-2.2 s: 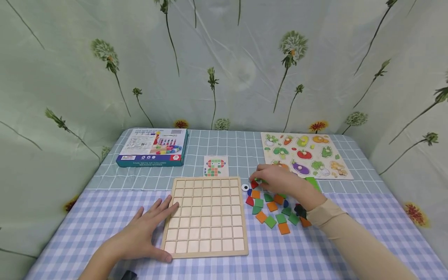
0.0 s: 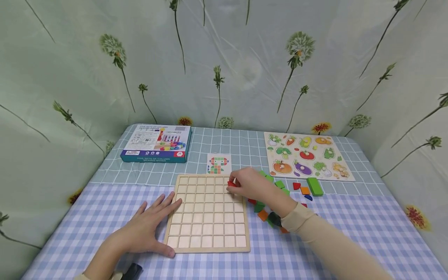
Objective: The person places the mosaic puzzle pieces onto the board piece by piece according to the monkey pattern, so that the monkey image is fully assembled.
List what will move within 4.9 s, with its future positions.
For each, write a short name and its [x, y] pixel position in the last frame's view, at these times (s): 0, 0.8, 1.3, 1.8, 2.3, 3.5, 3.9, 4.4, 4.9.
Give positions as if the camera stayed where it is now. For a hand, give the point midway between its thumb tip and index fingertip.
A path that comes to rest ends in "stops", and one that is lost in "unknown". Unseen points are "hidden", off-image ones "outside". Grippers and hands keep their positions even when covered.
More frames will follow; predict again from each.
light green square tile: [270, 179] [270, 179] [270, 179] [270, 179] [270, 179] [269, 179] [270, 179] [247, 178] [224, 186]
right hand: [227, 189] [224, 192] [225, 192] [244, 177] [269, 174] [265, 181] [266, 183] [245, 182] [220, 190]

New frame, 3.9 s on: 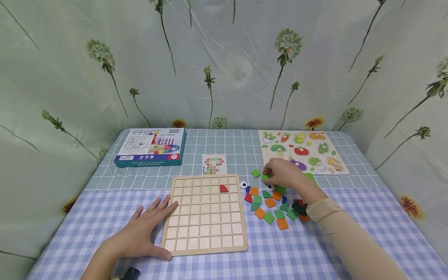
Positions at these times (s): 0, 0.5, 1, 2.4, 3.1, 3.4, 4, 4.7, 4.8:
light green square tile: [265, 177] [242, 176] [219, 186] [213, 188] stops
light green square tile: [256, 173] [256, 173] [256, 173] [256, 173] [256, 173] [255, 173] [255, 172] [227, 176] [223, 179]
right hand: [262, 181] [240, 181] [216, 190] [212, 188] [249, 172] [253, 175] [252, 175] [226, 179] [221, 181]

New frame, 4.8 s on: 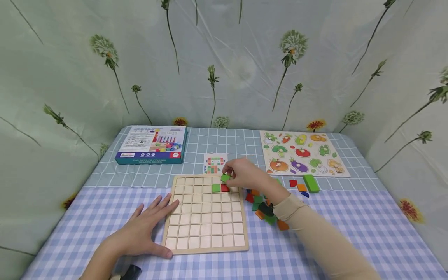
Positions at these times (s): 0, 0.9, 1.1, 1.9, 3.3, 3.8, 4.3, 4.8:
light green square tile: [225, 178] [207, 188] stops
right hand: [224, 181] [205, 190] [205, 191] [204, 190] [279, 189] [280, 192] [280, 192] [276, 186]

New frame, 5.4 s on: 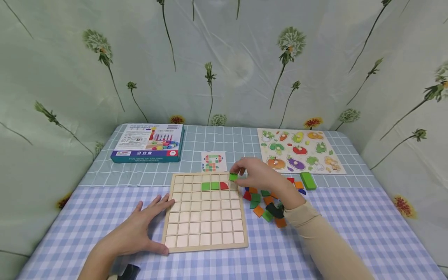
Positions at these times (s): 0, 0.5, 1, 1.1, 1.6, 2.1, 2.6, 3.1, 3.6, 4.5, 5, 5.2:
light green square tile: [233, 177] [206, 182] [198, 187] stops
right hand: [231, 180] [204, 184] [194, 189] [194, 190] [194, 190] [193, 189] [193, 190] [226, 177] [268, 178] [244, 198] stops

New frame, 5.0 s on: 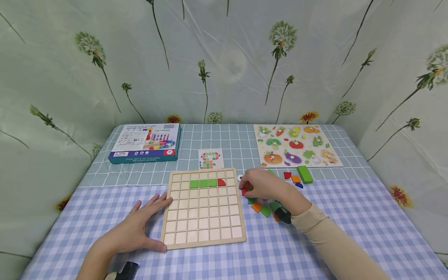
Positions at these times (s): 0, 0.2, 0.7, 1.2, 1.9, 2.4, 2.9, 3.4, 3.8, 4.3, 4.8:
red quarter-circle tile: [244, 191] [246, 191] [247, 190] [246, 190] [232, 184] [207, 183] [185, 184] stops
right hand: [241, 194] [243, 194] [245, 195] [245, 195] [230, 188] [204, 185] [181, 188] stops

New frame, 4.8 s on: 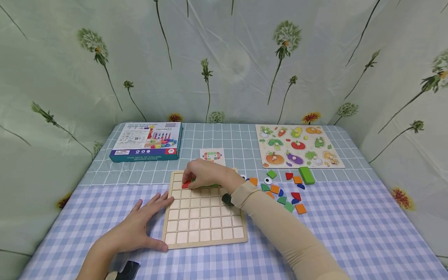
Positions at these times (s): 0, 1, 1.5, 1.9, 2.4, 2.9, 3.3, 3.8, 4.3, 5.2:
orange square tile: [253, 181] [253, 181] [253, 181] [253, 181] [254, 181] [253, 181] [252, 179] [235, 176] [212, 179] [187, 192]
right hand: [183, 187] [206, 172] [237, 166] [248, 173] [250, 181] [251, 184] [250, 181] [232, 178] [210, 183] [184, 194]

